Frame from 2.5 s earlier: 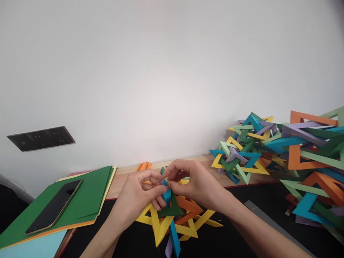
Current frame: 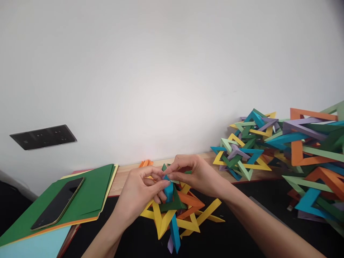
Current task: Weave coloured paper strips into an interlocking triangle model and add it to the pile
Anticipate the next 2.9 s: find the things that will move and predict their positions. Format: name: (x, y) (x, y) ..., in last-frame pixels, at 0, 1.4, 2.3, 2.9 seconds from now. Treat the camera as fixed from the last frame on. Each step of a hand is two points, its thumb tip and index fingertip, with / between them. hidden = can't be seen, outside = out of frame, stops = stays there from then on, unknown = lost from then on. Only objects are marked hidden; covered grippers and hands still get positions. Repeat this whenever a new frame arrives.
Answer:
multicoloured interlocking paper triangle model: (172, 207) (178, 216) (164, 203) (159, 204)
left hand: (170, 182)/(168, 178) (177, 201)/(176, 173) (155, 188)/(163, 180) (148, 180)/(155, 188)
right hand: (168, 176)/(164, 177) (177, 193)/(173, 199) (170, 173)/(160, 180) (190, 199)/(191, 200)

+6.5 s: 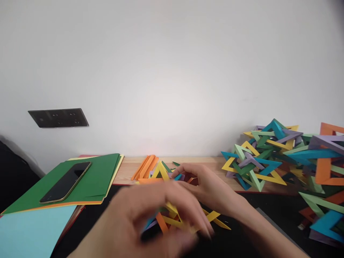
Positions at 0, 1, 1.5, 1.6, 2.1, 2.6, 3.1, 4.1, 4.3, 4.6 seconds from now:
multicoloured interlocking paper triangle model: (168, 206) (171, 213) (170, 211) stops
right hand: (174, 184)/(172, 183) (181, 198)/(175, 192) (178, 199)/(171, 200) (177, 200)/(172, 196) (178, 203)/(174, 196) (175, 199)/(181, 188) (177, 201)/(180, 190) (178, 186)/(179, 186) stops

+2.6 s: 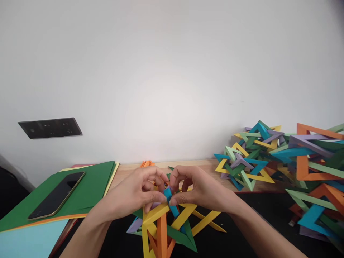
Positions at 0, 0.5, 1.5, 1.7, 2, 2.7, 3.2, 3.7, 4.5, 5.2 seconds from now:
multicoloured interlocking paper triangle model: (163, 219) (163, 219) (163, 217) (163, 217) (163, 217) (163, 217) (163, 217) (164, 218) (163, 217) (167, 213)
left hand: (169, 197)/(168, 187) (168, 197)/(170, 191) (165, 186)/(164, 187) (163, 185)/(164, 186) (164, 184)/(165, 187) (164, 184)/(165, 186) (162, 182)/(165, 187) (166, 186)/(167, 188) (166, 187)/(166, 187) (171, 181)/(171, 183)
right hand: (168, 206)/(174, 194) (169, 207)/(173, 196) (171, 192)/(172, 192) (171, 192)/(172, 193) (172, 193)/(172, 194) (172, 193)/(171, 193) (172, 193)/(172, 193) (167, 197)/(171, 195) (165, 196)/(170, 196) (165, 192)/(173, 184)

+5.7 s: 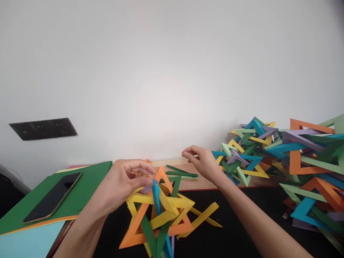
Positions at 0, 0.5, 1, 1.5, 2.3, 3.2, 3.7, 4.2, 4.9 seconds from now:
multicoloured interlocking paper triangle model: (159, 214) (155, 217) (153, 214) (150, 210) (148, 207) (144, 203) (146, 206) (149, 210) (155, 214)
light green folded paper strip: (181, 178) (180, 177) (180, 177) (180, 149) (165, 170) (184, 193) (163, 190) (156, 194) (160, 187)
left hand: (158, 180)/(157, 179) (156, 192)/(156, 193) (154, 186)/(153, 187) (150, 178)/(152, 179) (146, 175)/(147, 176) (141, 174)/(142, 174) (144, 175)/(145, 175) (141, 192)/(148, 180) (159, 184)/(158, 183)
right hand: (184, 155)/(182, 159) (186, 174)/(188, 172) (186, 177)/(189, 179) (182, 159)/(190, 161) (173, 171)/(178, 175) (200, 199)/(195, 196) (180, 200)/(180, 199) (180, 200)/(178, 202) (157, 190)/(158, 189)

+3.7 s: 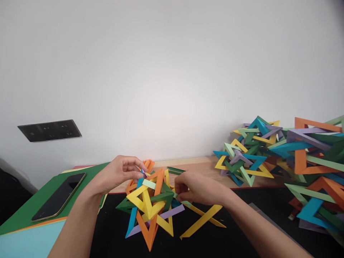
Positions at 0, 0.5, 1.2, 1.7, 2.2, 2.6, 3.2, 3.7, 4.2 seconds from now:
multicoloured interlocking paper triangle model: (149, 205) (152, 209) (158, 213) (158, 214) stops
light green folded paper strip: (165, 189) (159, 193) (162, 185) (162, 191) (164, 191) (163, 190) (161, 192) (163, 191) hidden
left hand: (147, 175)/(147, 174) (144, 191)/(151, 179) (161, 183)/(161, 182) (161, 186)/(161, 185) (162, 189)/(162, 187) (160, 188)/(163, 187) (161, 189)/(159, 188) (161, 190)/(160, 185) (162, 190)/(161, 185)
right hand: (182, 199)/(183, 199) (183, 200)/(181, 202) (159, 189)/(161, 188) (161, 196)/(164, 192) (161, 199)/(165, 188) (159, 193)/(166, 190) (158, 193)/(164, 193) (162, 187)/(169, 190) (163, 188)/(162, 184)

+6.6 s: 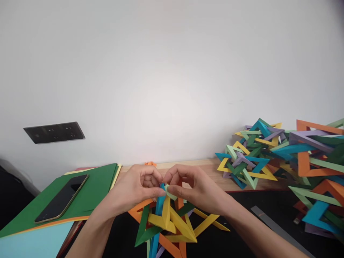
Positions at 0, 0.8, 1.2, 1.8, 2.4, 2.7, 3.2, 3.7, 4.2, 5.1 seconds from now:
multicoloured interlocking paper triangle model: (164, 219) (166, 219) (166, 219) (167, 220) (166, 217) (165, 215) (165, 214) stops
left hand: (171, 192)/(165, 189) (171, 192)/(172, 178) (171, 191)/(173, 179) (172, 187)/(172, 177) (171, 186)/(171, 177) (170, 182)/(169, 173) (167, 184)/(166, 171) (169, 184)/(166, 168) (167, 176)/(166, 170) (167, 176)/(165, 167)
right hand: (168, 188)/(165, 186) (172, 189)/(167, 192) (172, 189)/(167, 191) (171, 189)/(166, 192) (172, 188)/(163, 186) (169, 184)/(163, 183) (168, 183)/(164, 179) (166, 182)/(164, 179) (166, 183)/(163, 179) (173, 185)/(163, 182)

